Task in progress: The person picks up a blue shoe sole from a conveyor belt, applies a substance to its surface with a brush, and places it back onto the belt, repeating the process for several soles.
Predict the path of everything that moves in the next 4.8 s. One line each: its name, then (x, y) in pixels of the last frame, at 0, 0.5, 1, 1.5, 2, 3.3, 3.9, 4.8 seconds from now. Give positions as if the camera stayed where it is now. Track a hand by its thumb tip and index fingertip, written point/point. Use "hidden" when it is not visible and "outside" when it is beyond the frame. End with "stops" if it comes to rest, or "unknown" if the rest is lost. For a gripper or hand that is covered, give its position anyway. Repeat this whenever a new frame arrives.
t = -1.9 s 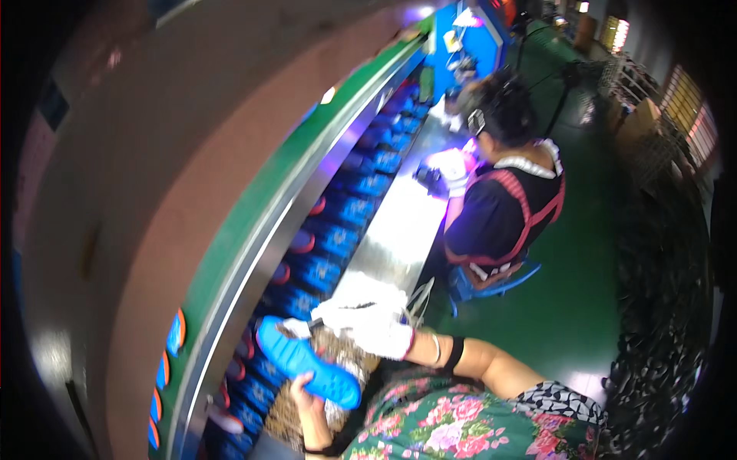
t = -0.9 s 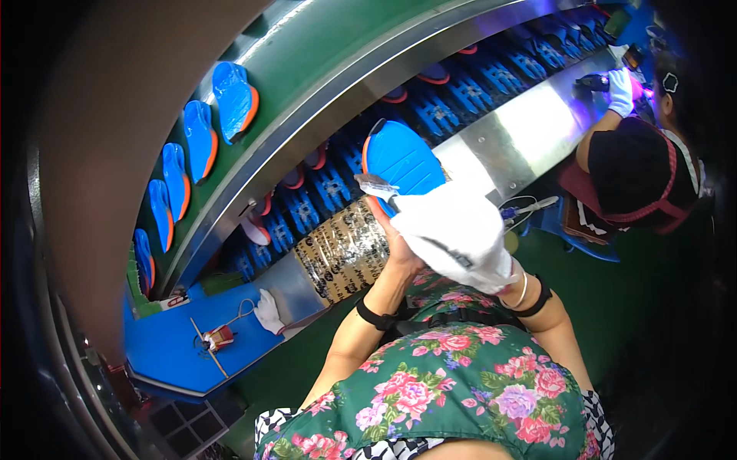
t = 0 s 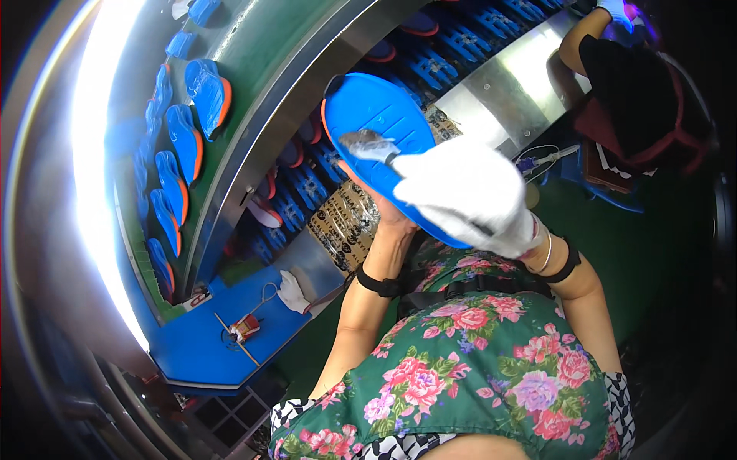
blue shoe sole with orange edge: (391, 155) (383, 156) (371, 152) (360, 156) (368, 150) (434, 170) (436, 175) (425, 178)
black-handled glue brush: (409, 172) (414, 216) (422, 204) (441, 219) (432, 236) (444, 250) (464, 195) (470, 183)
left hand: (344, 169)/(383, 138) (323, 167)/(417, 139) (309, 170)/(396, 129) (303, 169)/(381, 134) (304, 155)/(382, 118) (405, 115)/(448, 138) (396, 122)/(461, 137) (373, 141)/(459, 156)
right hand: (428, 201)/(406, 184) (431, 230)/(416, 223) (434, 228)/(428, 224) (447, 232)/(444, 225) (443, 258)/(432, 251) (455, 273)/(443, 268) (472, 204)/(468, 194) (477, 204)/(473, 192)

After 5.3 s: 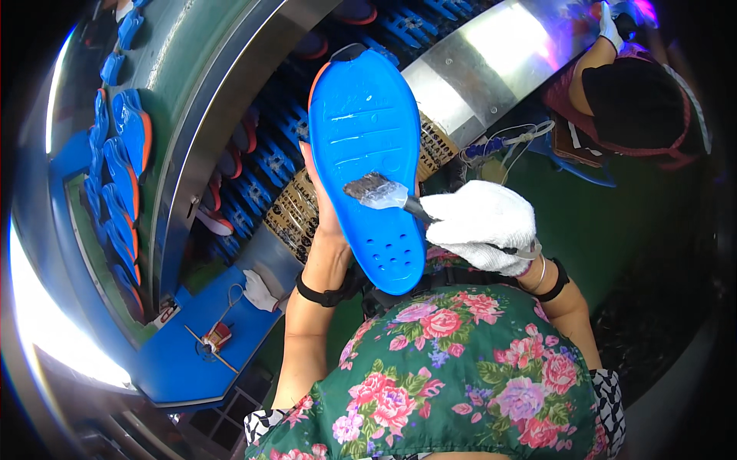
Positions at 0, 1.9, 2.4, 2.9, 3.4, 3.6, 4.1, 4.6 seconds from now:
blue shoe sole with orange edge: (368, 167) (399, 179) (411, 187) (408, 174) (402, 175) (397, 170) (392, 174) (392, 179)
black-handled glue brush: (424, 213) (441, 195) (464, 208) (450, 188) (452, 119) (430, 162) (435, 233) (435, 179)
left hand: (288, 153)/(362, 123) (327, 134)/(406, 133) (349, 143)/(413, 145) (348, 121)/(419, 123) (343, 130)/(430, 144) (329, 125)/(416, 127) (321, 133)/(397, 124) (325, 133)/(413, 138)
right hand: (443, 240)/(429, 234) (448, 222)/(438, 209) (462, 228)/(456, 211) (447, 207)/(431, 192) (453, 137)/(446, 124) (444, 186)/(431, 167) (441, 253)/(435, 241) (446, 195)/(438, 184)

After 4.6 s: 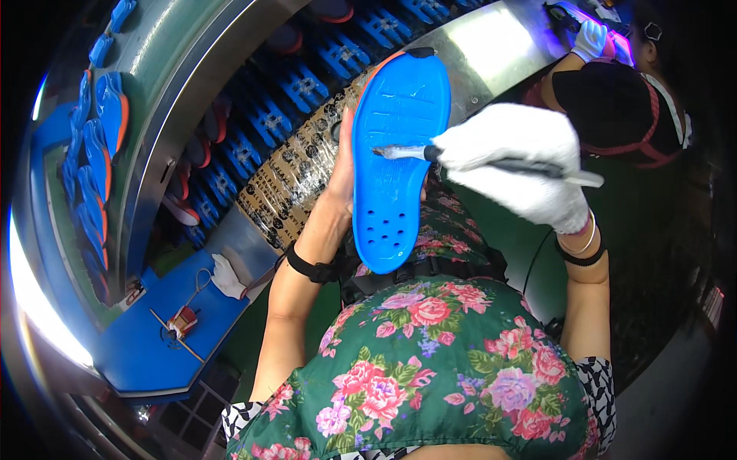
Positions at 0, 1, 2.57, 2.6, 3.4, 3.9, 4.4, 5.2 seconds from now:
blue shoe sole with orange edge: (394, 159) (380, 124) (353, 102) (349, 100) (345, 67) (338, 71) (348, 57) (399, 69)
black-handled glue brush: (455, 158) (420, 173) (412, 108) (404, 108) (405, 169) (412, 160) (445, 160) (427, 156)
left hand: (334, 106)/(417, 122) (312, 122)/(387, 103) (332, 114)/(385, 85) (332, 113)/(385, 83) (305, 89)/(395, 42) (292, 86)/(380, 44) (291, 74)/(395, 41) (351, 48)/(425, 60)
right hand: (462, 174)/(459, 162) (431, 205)/(418, 194) (414, 156)/(410, 121) (412, 154)/(409, 120) (415, 183)/(411, 171) (421, 187)/(415, 183) (439, 175)/(439, 157) (441, 180)/(434, 171)

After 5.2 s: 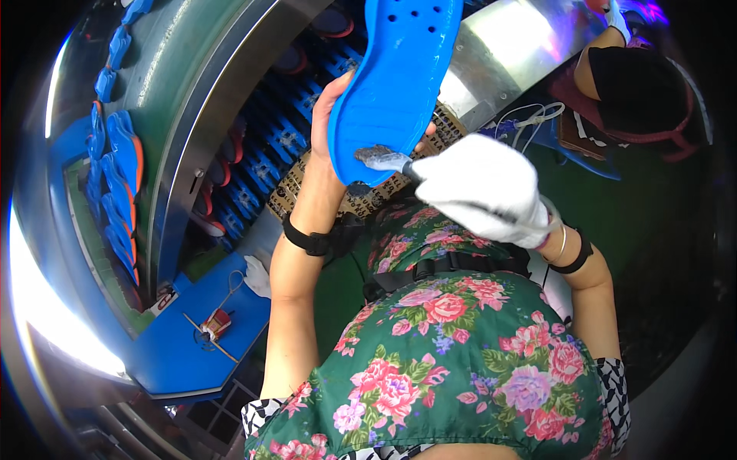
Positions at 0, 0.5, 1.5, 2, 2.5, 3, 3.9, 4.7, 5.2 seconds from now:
blue shoe sole with orange edge: (391, 83) (411, 94) (402, 106) (339, 77) (88, 194) hidden hidden hidden hidden
blue shoe sole with orange edge: hidden hidden hidden hidden hidden hidden outside (270, 86) (350, 115)
black-handled glue brush: (424, 176) (419, 204) (462, 71) (424, 212) (465, 143) (408, 149) (429, 137) (401, 114) (376, 106)
left hand: (340, 70)/(417, 71) (354, 70)/(426, 85) (354, 99)/(421, 95) (307, 96)/(378, 76) (152, 173)/(218, 58) (139, 91)/(161, 40) outside (268, 119)/(262, 84) (298, 147)/(348, 90)
right hand: (440, 198)/(430, 192) (436, 221)/(427, 219) (465, 100)/(449, 82) (426, 224)/(422, 213) (477, 145)/(469, 131) (413, 150)/(405, 138) (429, 138)/(425, 126) (418, 123)/(409, 105) (387, 125)/(382, 110)

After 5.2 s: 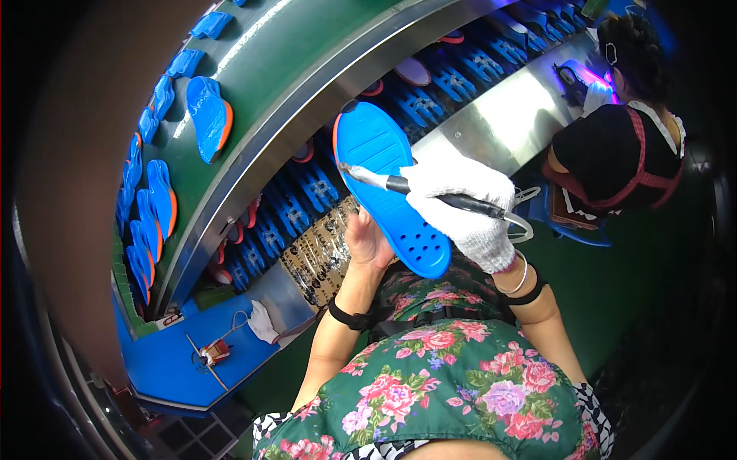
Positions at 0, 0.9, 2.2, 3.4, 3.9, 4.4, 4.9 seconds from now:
blue shoe sole with orange edge: (389, 193) (380, 173) (364, 176) (354, 167) (380, 169) (421, 188) (415, 190)
black-handled glue brush: (417, 190) (387, 200) (403, 233) (427, 231) (439, 249) (446, 257) (453, 233)
left hand: (351, 211)/(388, 173) (339, 202)/(382, 174) (309, 193)/(390, 168) (296, 177)/(367, 138) (318, 154)/(403, 143) (375, 149)/(431, 165) (378, 147)/(437, 166)
right hand: (422, 203)/(421, 193) (394, 230)/(381, 213) (414, 253)/(409, 241) (430, 248)/(427, 236) (435, 260)/(433, 248) (443, 271)/(441, 264) (457, 239)/(449, 229)

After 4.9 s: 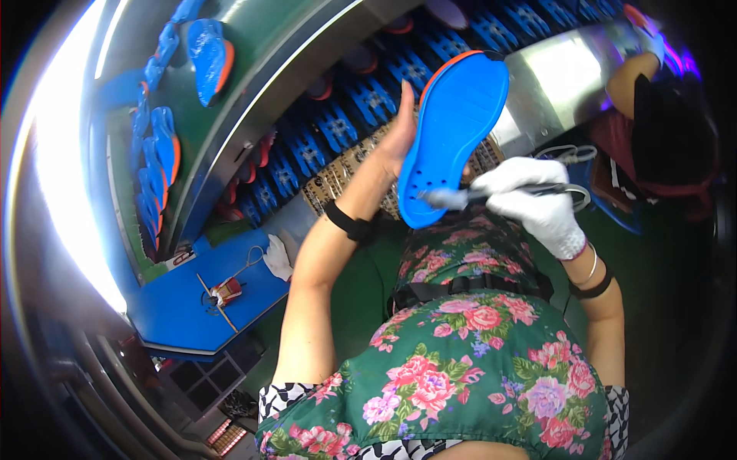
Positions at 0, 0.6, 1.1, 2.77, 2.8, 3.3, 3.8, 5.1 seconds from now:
blue shoe sole with orange edge: (449, 136) (457, 151) (462, 130) (415, 69) (417, 69) (427, 68) (456, 79) (453, 110)
black-handled glue brush: (489, 193) (516, 170) (527, 162) (484, 167) (479, 178) (500, 181) (494, 216) (514, 89)
left hand: (409, 82)/(477, 112) (407, 121)/(473, 135) (405, 126)/(492, 126) (374, 90)/(461, 57) (373, 91)/(460, 57) (371, 81)/(469, 61) (385, 77)/(482, 80) (395, 107)/(472, 110)
right hand: (494, 201)/(486, 188) (513, 175)/(510, 163) (524, 173)/(529, 159) (482, 200)/(485, 185) (475, 207)/(476, 193) (497, 202)/(500, 188) (489, 231)/(489, 215) (515, 115)/(509, 99)

